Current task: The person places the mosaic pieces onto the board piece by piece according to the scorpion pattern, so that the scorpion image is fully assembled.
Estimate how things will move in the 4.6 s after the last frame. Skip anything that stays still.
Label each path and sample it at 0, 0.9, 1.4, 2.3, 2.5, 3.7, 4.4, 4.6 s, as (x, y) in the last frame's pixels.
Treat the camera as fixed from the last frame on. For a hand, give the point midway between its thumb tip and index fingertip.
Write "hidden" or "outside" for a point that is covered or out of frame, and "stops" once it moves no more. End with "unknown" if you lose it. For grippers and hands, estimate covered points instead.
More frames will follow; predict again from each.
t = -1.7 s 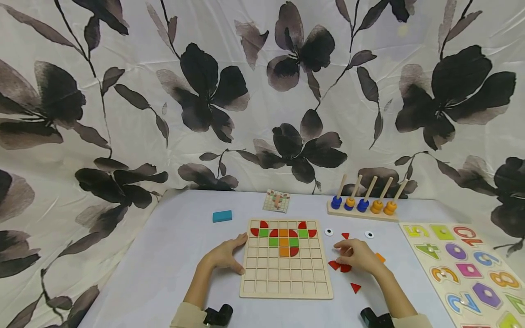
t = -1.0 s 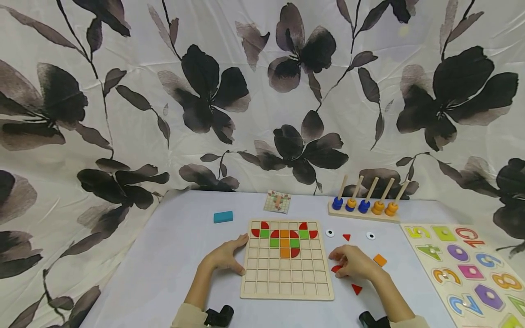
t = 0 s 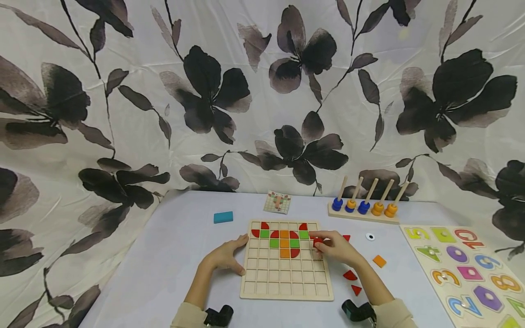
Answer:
red quarter-circle mosaic piece: (317, 241) (272, 244) (273, 249) stops
orange square mosaic piece: (379, 261) (379, 261) (379, 261) (379, 261) (379, 261) (379, 260) (378, 261) (365, 252)
right hand: (304, 239) (265, 243) (265, 250) (287, 242) (311, 243) (366, 252) (364, 260) (350, 253)

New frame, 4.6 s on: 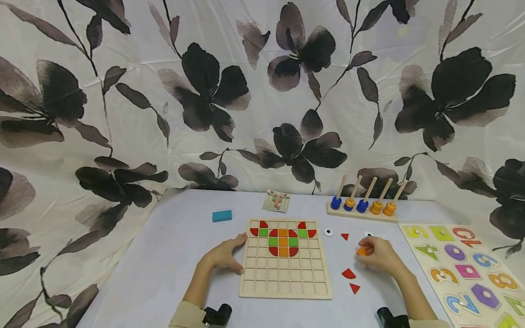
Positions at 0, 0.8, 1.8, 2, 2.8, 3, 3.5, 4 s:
orange square mosaic piece: (363, 251) (282, 260) stops
red quarter-circle mosaic piece: (349, 273) (349, 273) (349, 273) (349, 273) (348, 273) (341, 264) (316, 249) (300, 254)
right hand: (348, 251) (272, 261) (311, 257) (332, 261) (338, 273) (331, 263) (306, 248) (291, 252)

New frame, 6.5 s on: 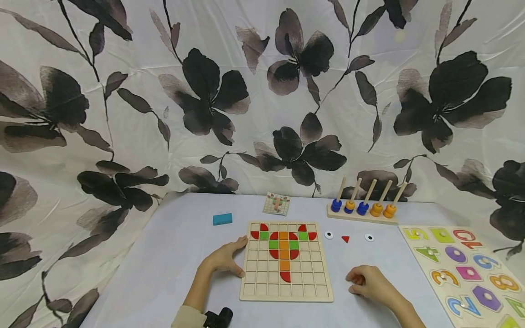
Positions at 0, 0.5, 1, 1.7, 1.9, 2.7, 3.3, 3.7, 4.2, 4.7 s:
red triangle mosaic piece: (357, 288) (359, 285) (357, 287) (309, 264) (299, 266) (295, 274) (295, 275) stops
right hand: (338, 285) (348, 287) (345, 287) (297, 262) (287, 266) (282, 275) (282, 275) (285, 276) (294, 267) (330, 242)

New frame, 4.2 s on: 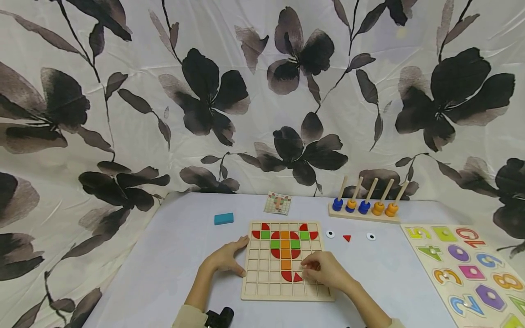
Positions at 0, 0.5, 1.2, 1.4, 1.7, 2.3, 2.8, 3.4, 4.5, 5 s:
red triangle mosaic piece: (347, 238) (347, 238) (346, 235) (347, 236) (345, 236) (349, 239) (340, 247) (312, 273) (299, 290) (297, 290)
right hand: (295, 267) (332, 241) (336, 244) (340, 239) (335, 238) (336, 240) (328, 248) (301, 275) (290, 289) (287, 288)

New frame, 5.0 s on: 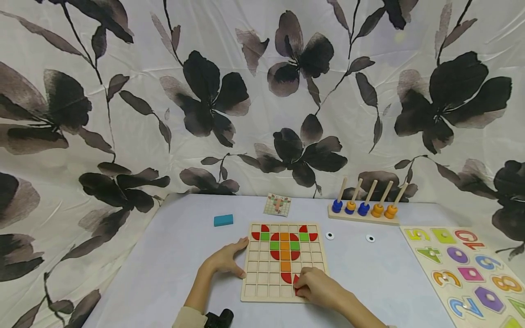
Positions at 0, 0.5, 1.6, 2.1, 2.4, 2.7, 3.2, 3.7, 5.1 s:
right hand: (286, 289) (288, 288) (290, 287) (290, 287) (287, 289) (285, 289) (286, 289) (298, 272) (315, 249)

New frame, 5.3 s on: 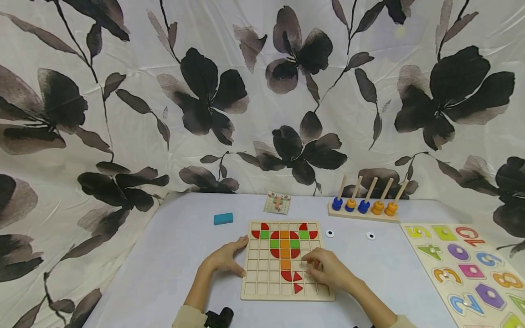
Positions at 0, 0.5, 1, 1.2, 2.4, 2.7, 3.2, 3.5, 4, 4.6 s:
right hand: (297, 263) (290, 272) (287, 273) (287, 273) (290, 275) (288, 277) (284, 288) (284, 289) (286, 289) (307, 244)

